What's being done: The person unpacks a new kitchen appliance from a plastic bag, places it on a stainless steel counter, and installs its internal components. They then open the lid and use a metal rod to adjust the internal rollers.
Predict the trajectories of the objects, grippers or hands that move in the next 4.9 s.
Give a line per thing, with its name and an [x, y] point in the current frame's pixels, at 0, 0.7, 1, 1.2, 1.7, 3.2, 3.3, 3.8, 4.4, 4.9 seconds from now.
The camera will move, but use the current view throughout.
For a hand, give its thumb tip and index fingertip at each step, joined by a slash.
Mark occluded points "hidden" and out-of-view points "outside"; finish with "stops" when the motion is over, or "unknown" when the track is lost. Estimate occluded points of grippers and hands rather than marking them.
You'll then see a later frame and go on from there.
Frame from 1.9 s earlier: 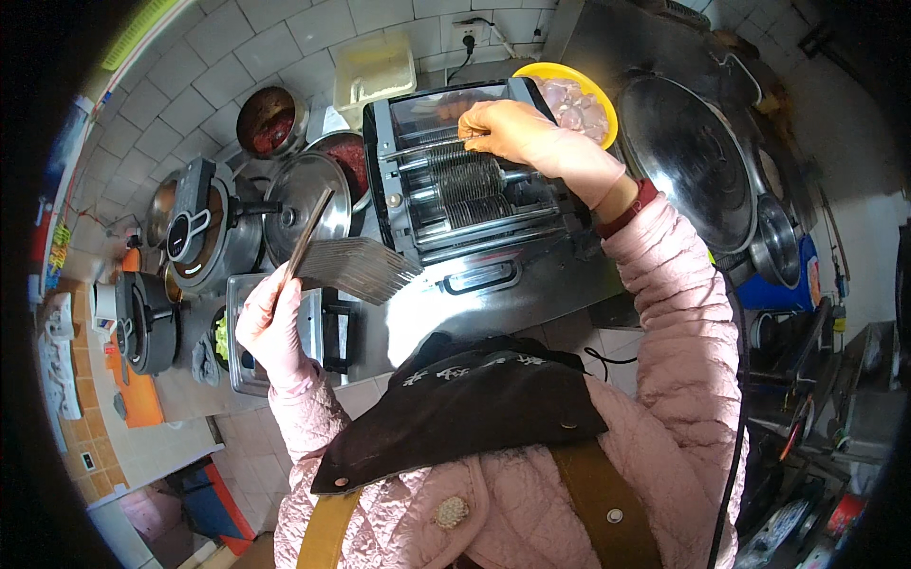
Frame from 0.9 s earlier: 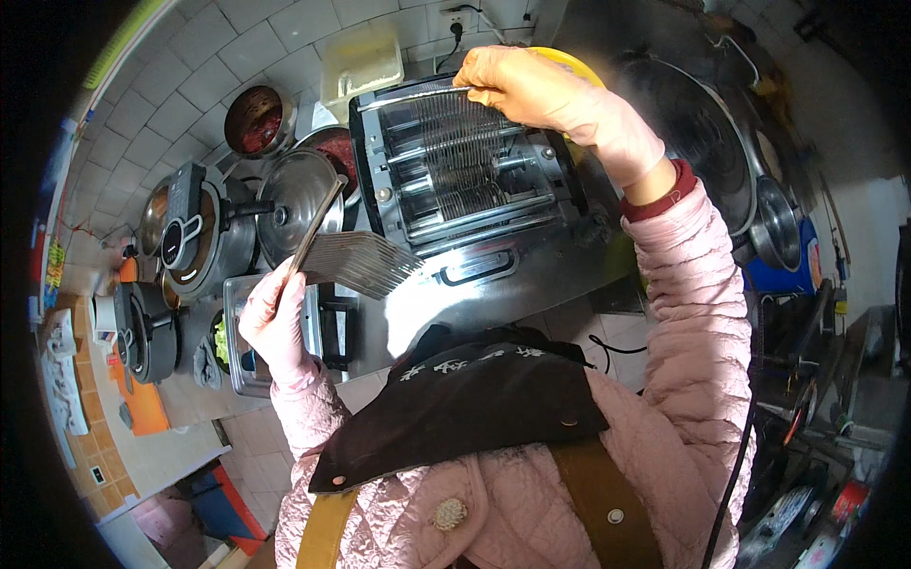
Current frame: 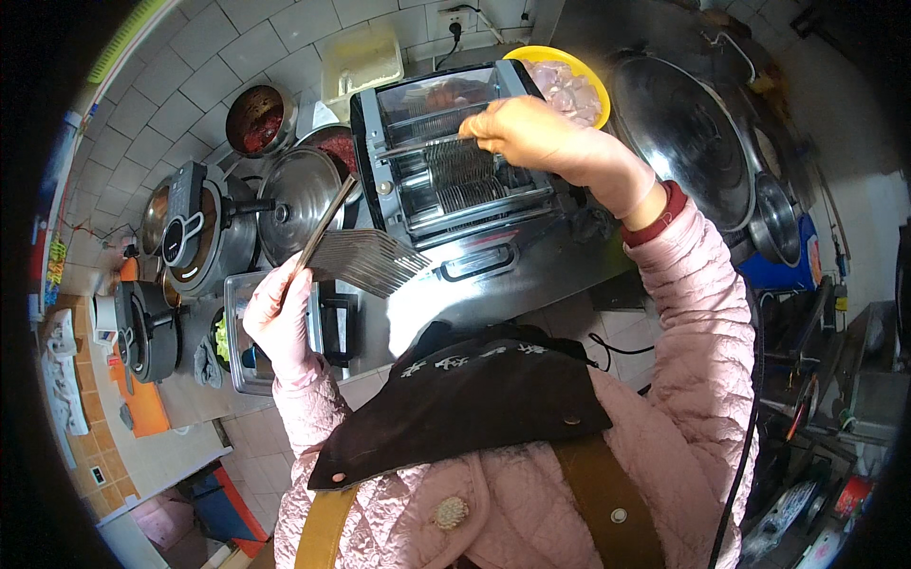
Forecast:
metal slicer comb on a rod: [458, 159] [472, 158] [473, 160] [474, 159] [478, 154] [478, 152] [479, 149] [499, 139] [489, 142] [483, 138]
right hand: [481, 139]/[463, 128] [509, 150]/[495, 139] [509, 151]/[499, 144] [507, 149]/[497, 138] [518, 149]/[506, 133] [507, 169]/[512, 158] [503, 165]/[512, 152] [507, 154]/[518, 143] [497, 163]/[504, 141] [484, 147]/[492, 141]

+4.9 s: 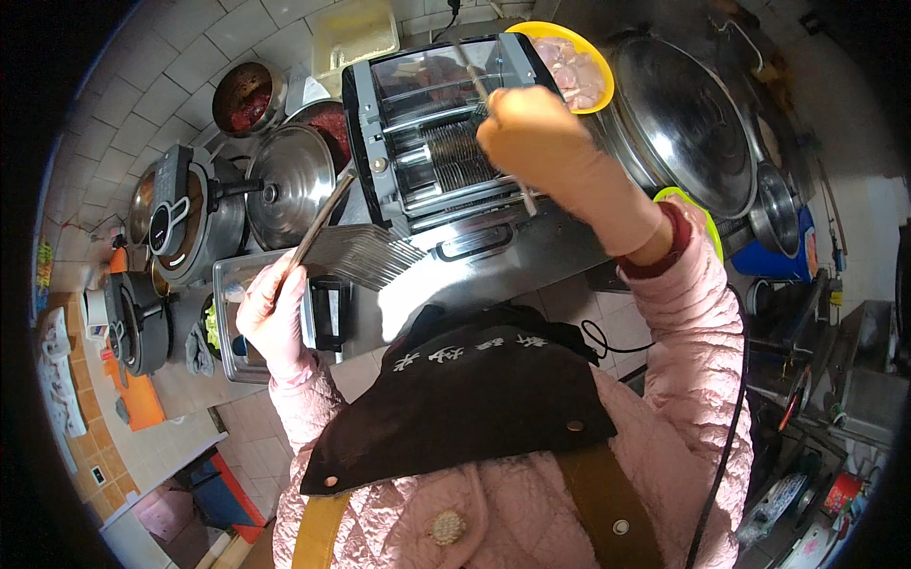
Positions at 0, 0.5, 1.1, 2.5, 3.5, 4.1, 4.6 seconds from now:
metal slicer comb on a rod: [490, 117] [497, 121] [466, 140] [460, 135] [461, 137] [464, 134] [463, 147]
right hand: [491, 127]/[500, 120] [502, 133]/[511, 122] [520, 123]/[516, 115] [497, 116]/[497, 113] [487, 116]/[483, 110] [498, 113]/[494, 110] [499, 130]/[500, 128]

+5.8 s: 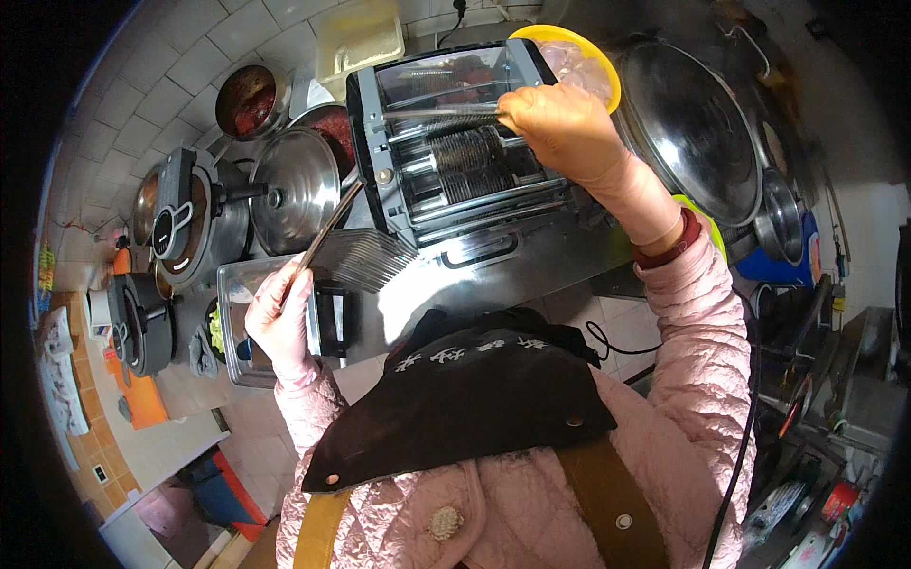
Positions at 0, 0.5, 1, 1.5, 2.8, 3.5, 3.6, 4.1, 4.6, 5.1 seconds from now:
metal slicer comb on a rod: [463, 122] [473, 167] [470, 161] [465, 138] [463, 136] [466, 144] stops
right hand: [519, 117]/[518, 120] [525, 165]/[519, 160] [510, 156]/[504, 152] [507, 141]/[504, 136] [516, 122]/[514, 123] [511, 125]/[511, 129] [511, 123]/[510, 127] [500, 119]/[504, 122] [505, 133]/[500, 131] [517, 129]/[513, 129]

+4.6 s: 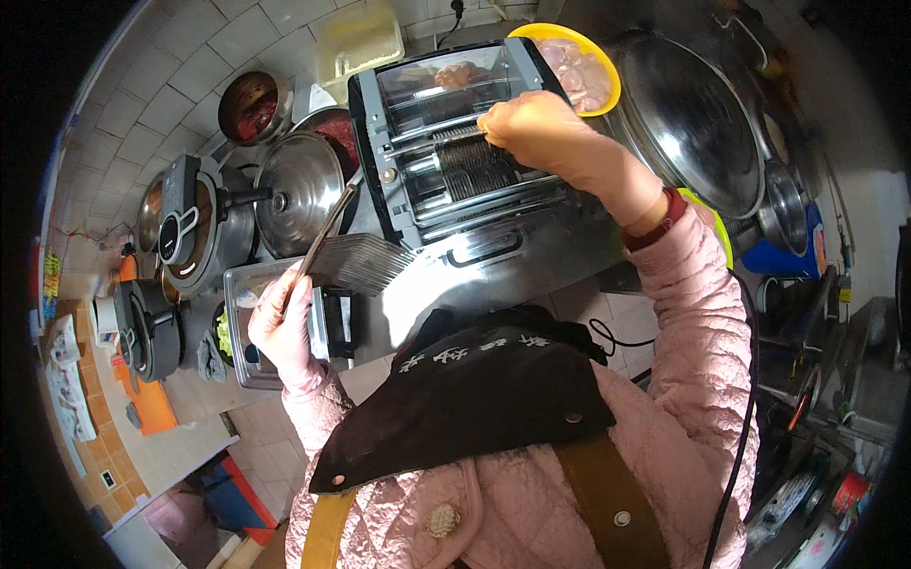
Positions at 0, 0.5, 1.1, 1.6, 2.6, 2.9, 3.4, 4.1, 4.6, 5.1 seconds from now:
metal slicer comb on a rod: [470, 147] [467, 145] [472, 157] [473, 162] [473, 165] [473, 166] [471, 146] [488, 160] [491, 150] [505, 116]
right hand: [506, 131]/[501, 130] [517, 126]/[513, 127] [512, 142]/[504, 134] [504, 151]/[499, 138] [509, 148]/[502, 137] [501, 157]/[495, 143] [514, 136]/[504, 125] [530, 150]/[528, 141] [526, 143]/[518, 133] [532, 119]/[527, 103]

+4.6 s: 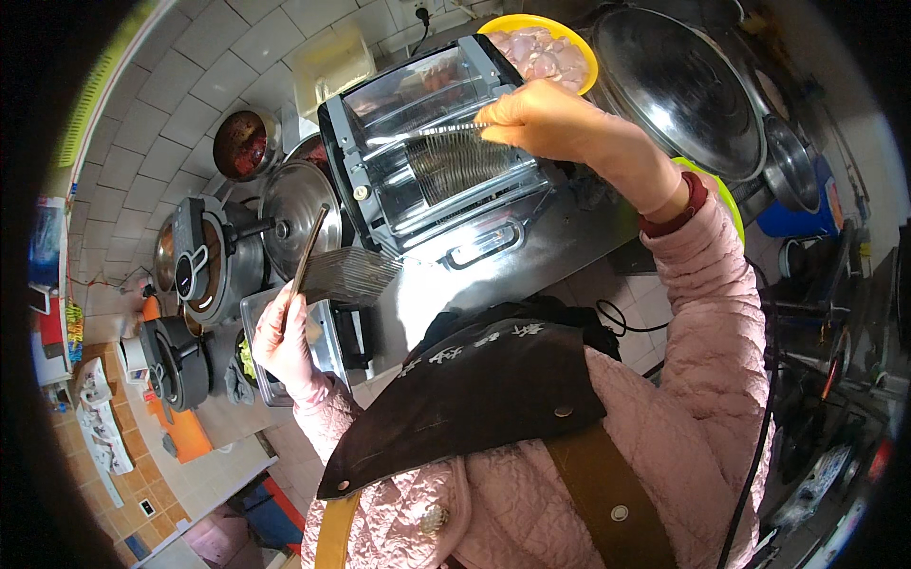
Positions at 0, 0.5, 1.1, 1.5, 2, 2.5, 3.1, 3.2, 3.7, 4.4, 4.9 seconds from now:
metal slicer comb on a rod: [458, 151] [464, 115] [442, 146] [439, 153] [439, 159] [442, 160] [442, 156] [442, 157] [441, 151] [455, 165] [451, 172]
right hand: [490, 137]/[483, 129] [491, 112]/[485, 98] [471, 135]/[462, 121] [465, 135]/[458, 127] [473, 142]/[462, 131] [473, 135]/[474, 138] [477, 141]/[466, 132] [475, 141]/[466, 133] [471, 136]/[465, 126] [500, 146]/[488, 141] [492, 148]/[494, 146]

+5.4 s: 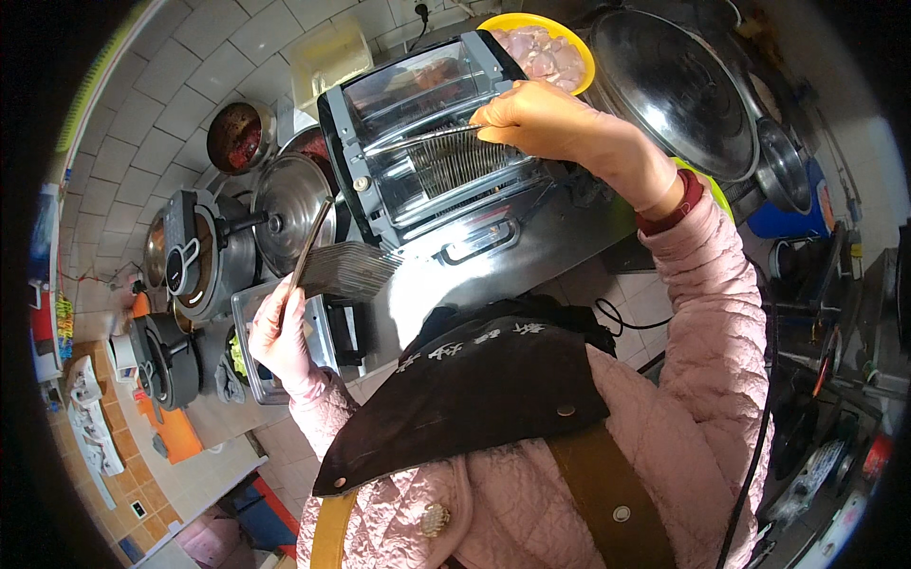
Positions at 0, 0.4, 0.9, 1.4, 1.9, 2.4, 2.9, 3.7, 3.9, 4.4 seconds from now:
metal slicer comb on a rod: [454, 152] [448, 106] [444, 150] [442, 148] [450, 159] [451, 168] [450, 170] [453, 159] [444, 151] [469, 167]
left hand: [299, 297]/[285, 282] [300, 297]/[285, 282] [301, 298]/[285, 283] [299, 299]/[285, 284] [296, 305]/[279, 291] [298, 302]/[283, 289] [298, 302]/[282, 287] [304, 308]/[289, 295] [309, 309]/[294, 297] [307, 302]/[293, 286]
right hand: [489, 138]/[486, 136] [489, 102]/[478, 88] [477, 133]/[472, 129] [480, 129]/[476, 127] [476, 144]/[468, 137] [492, 148]/[484, 146] [491, 158]/[477, 157] [495, 145]/[482, 134] [486, 134]/[476, 127] [515, 162]/[496, 147]

